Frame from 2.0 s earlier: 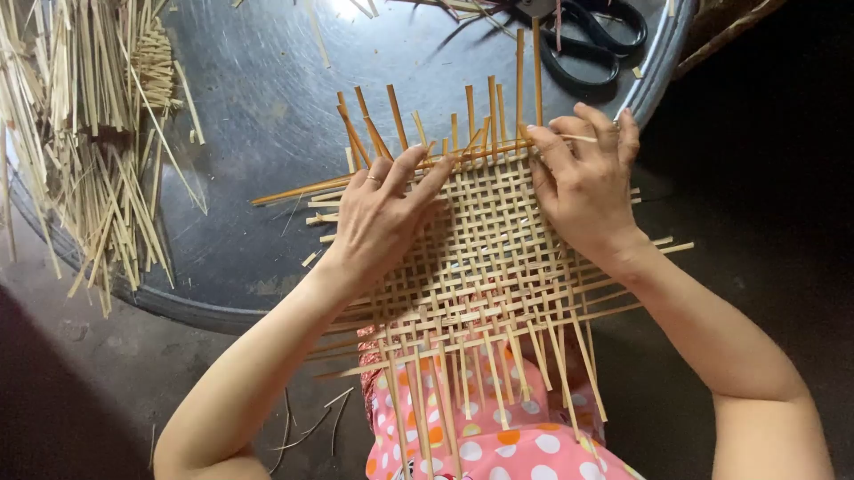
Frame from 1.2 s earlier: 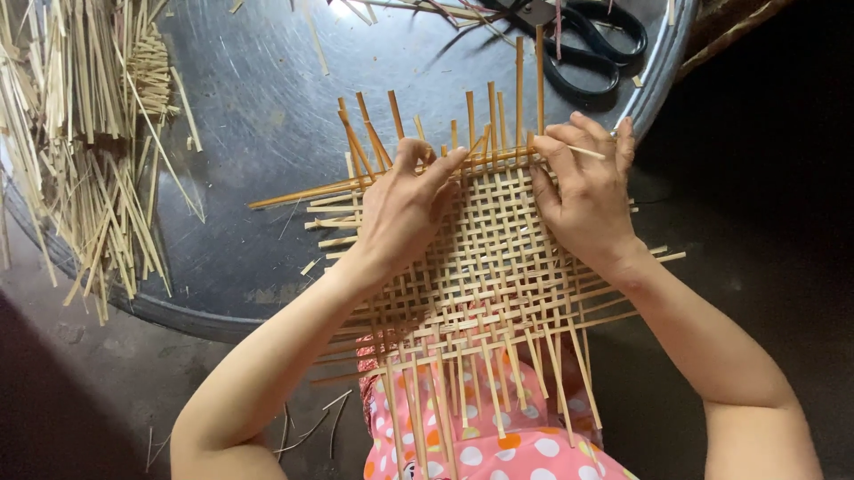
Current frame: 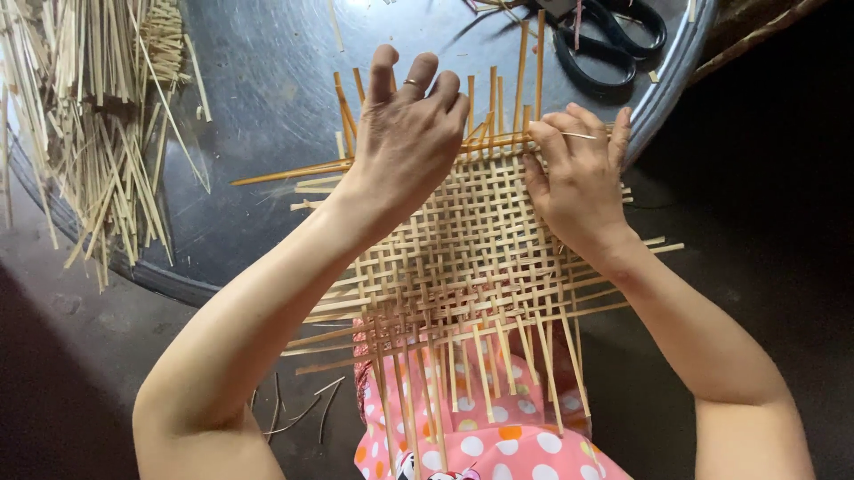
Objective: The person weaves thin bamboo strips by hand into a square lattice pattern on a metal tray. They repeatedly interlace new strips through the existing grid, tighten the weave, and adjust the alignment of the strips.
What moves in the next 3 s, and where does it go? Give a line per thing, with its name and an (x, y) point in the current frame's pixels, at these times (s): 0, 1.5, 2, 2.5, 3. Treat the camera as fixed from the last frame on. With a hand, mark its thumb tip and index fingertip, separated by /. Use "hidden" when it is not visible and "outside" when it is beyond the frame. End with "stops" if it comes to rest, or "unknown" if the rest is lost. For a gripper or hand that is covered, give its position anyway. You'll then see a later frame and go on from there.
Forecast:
left hand: (432, 114)/(440, 118) (435, 114)/(442, 107) (454, 145)/(432, 112) (402, 76)/(415, 99) (407, 91)/(418, 111)

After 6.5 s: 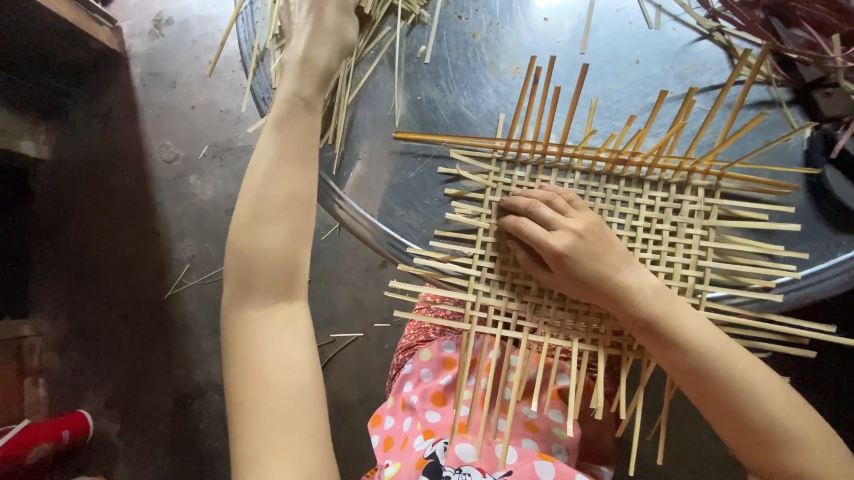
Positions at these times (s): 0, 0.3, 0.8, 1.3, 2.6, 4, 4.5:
long orange bamboo strip: hidden (353, 10) (343, 26) (327, 40) (329, 78) (514, 44) (533, 54)
left hand: outside/(346, 7) (338, 18)/(337, 40) (322, 71)/(312, 74) (323, 74)/(304, 95) (278, 190)/(274, 198) (485, 54)/(523, 39) (504, 72)/(525, 61)
right hand: (507, 239)/(499, 223) (508, 240)/(498, 223) (507, 242)/(497, 223) (506, 242)/(495, 223) (508, 240)/(500, 224) (535, 134)/(521, 108) (548, 141)/(515, 105)

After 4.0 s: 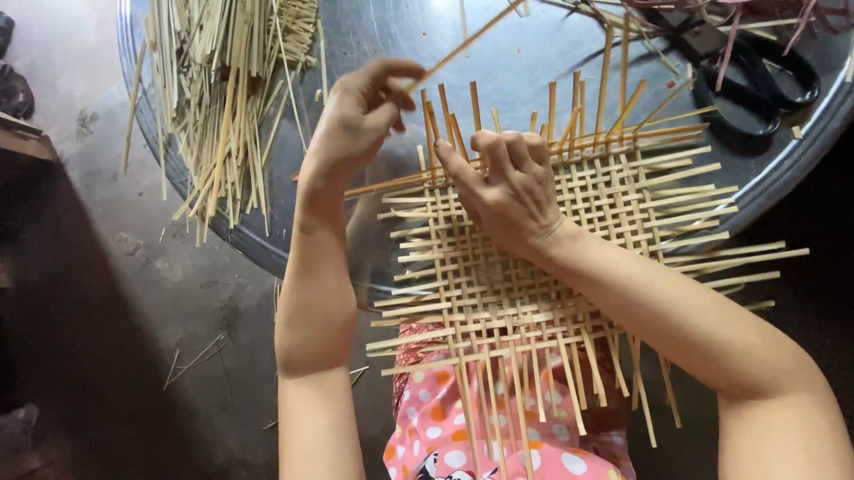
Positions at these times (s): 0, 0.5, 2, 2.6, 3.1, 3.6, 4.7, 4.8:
long orange bamboo strip: (414, 85) (433, 91) (432, 105) (440, 99) (437, 94) (434, 94) stops
left hand: (391, 101)/(420, 78) (412, 114)/(429, 98) (426, 134)/(426, 115) (438, 107)/(436, 111) (442, 103)/(438, 106) (440, 102)/(435, 107) (429, 104)/(431, 101) (428, 105)/(431, 101)
right hand: (461, 159)/(439, 141) (475, 161)/(433, 140) (453, 124)/(463, 75) (450, 116)/(445, 94) (452, 114)/(449, 62) (458, 106)/(454, 91) (444, 116)/(443, 80) (444, 114)/(441, 83)

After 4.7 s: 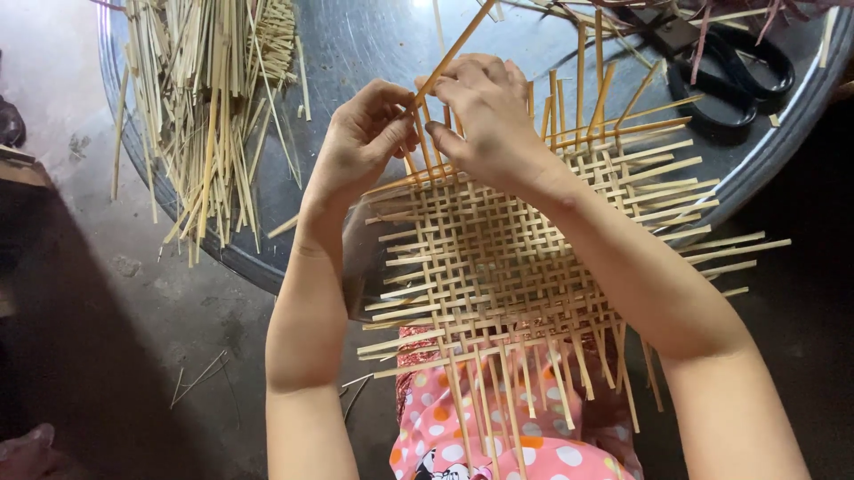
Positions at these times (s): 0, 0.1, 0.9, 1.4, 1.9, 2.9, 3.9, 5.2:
long orange bamboo strip: (411, 109) (412, 105) (425, 108) (428, 110) (432, 109) (427, 119) (432, 114) (426, 122)
left hand: (412, 116)/(415, 113) (412, 118)/(414, 114) (416, 124)/(416, 124) (423, 125)/(420, 123) (416, 125)/(420, 123) (435, 123)/(420, 134) (442, 115)/(447, 111) (444, 123)/(442, 108)
right hand: (429, 126)/(427, 90) (429, 124)/(424, 93) (437, 143)/(442, 126) (438, 126)/(443, 123) (441, 124)/(453, 87) (437, 135)/(455, 124) (438, 133)/(457, 140) (456, 132)/(462, 145)

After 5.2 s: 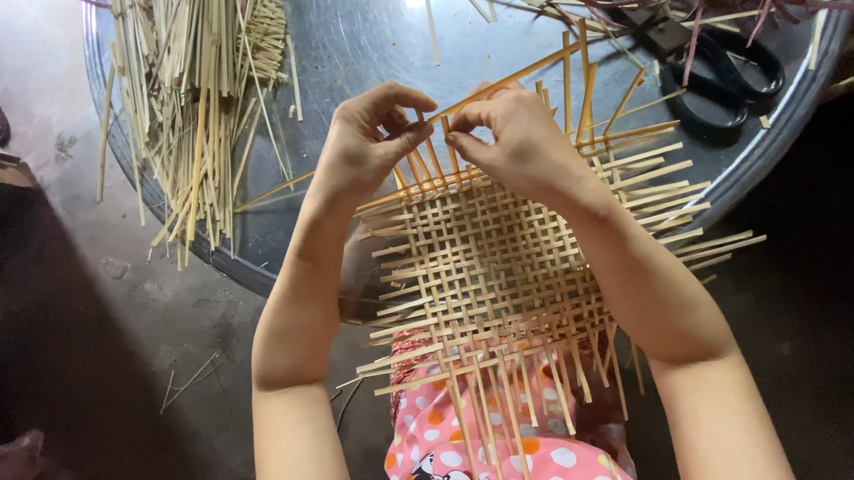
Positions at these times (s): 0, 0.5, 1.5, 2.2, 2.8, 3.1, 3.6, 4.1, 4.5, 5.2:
long orange bamboo strip: (416, 127) (415, 125) (441, 127) (440, 119) (450, 121) (442, 125) (466, 115) (446, 125) (459, 137) (466, 140)
left hand: (435, 128)/(433, 113) (433, 126)/(436, 121) (426, 137)/(416, 122) (425, 124)/(410, 117) (436, 128)/(417, 126) (459, 133)/(452, 75) (448, 122)/(457, 114) (402, 135)/(393, 87) (406, 162)/(404, 120) (462, 133)/(460, 141)
right hand: (446, 137)/(453, 150) (474, 115)/(469, 88) (553, 76)/(523, 95) (566, 89)/(535, 100) (594, 74)/(564, 95) (576, 81)/(559, 106) (503, 168)/(500, 165) (512, 111)/(478, 113) (526, 133)/(484, 123) (497, 175)/(502, 151)

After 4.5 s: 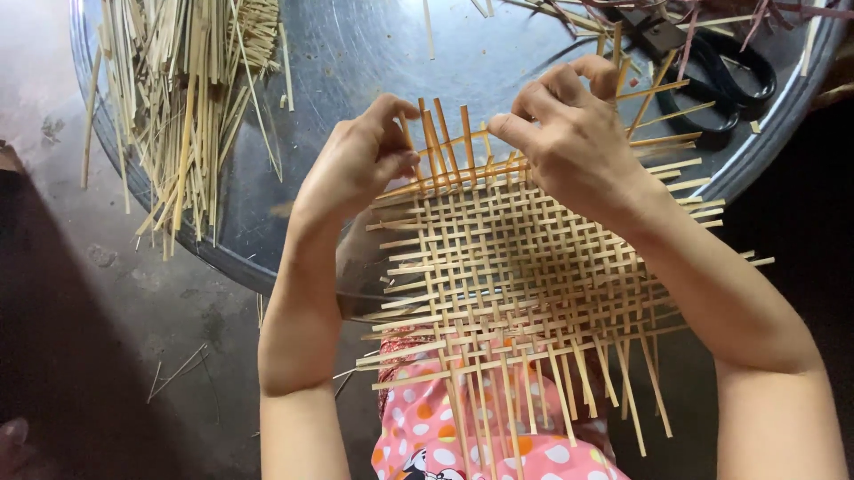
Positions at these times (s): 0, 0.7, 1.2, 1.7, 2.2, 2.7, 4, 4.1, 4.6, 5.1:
long orange bamboo strip: (474, 135) (481, 138) (502, 133) (499, 145) (480, 142) (477, 136) (460, 138) (456, 135) (470, 144) (470, 146)
left hand: (418, 158)/(418, 115) (478, 131)/(475, 139) (475, 137)/(477, 137) (477, 146)/(479, 139) (489, 146)/(478, 137) (487, 140)/(474, 137) (470, 138)/(469, 66) (453, 137)/(428, 58) (431, 156)/(415, 164) (454, 162)/(437, 157)
right hand: (543, 133)/(501, 122) (513, 176)/(519, 151) (501, 160)/(494, 113) (485, 162)/(479, 113) (473, 148)/(481, 135) (485, 150)/(493, 142) (487, 147)/(489, 142) (489, 147)/(489, 143) (490, 147)/(493, 147) (493, 149)/(498, 149)

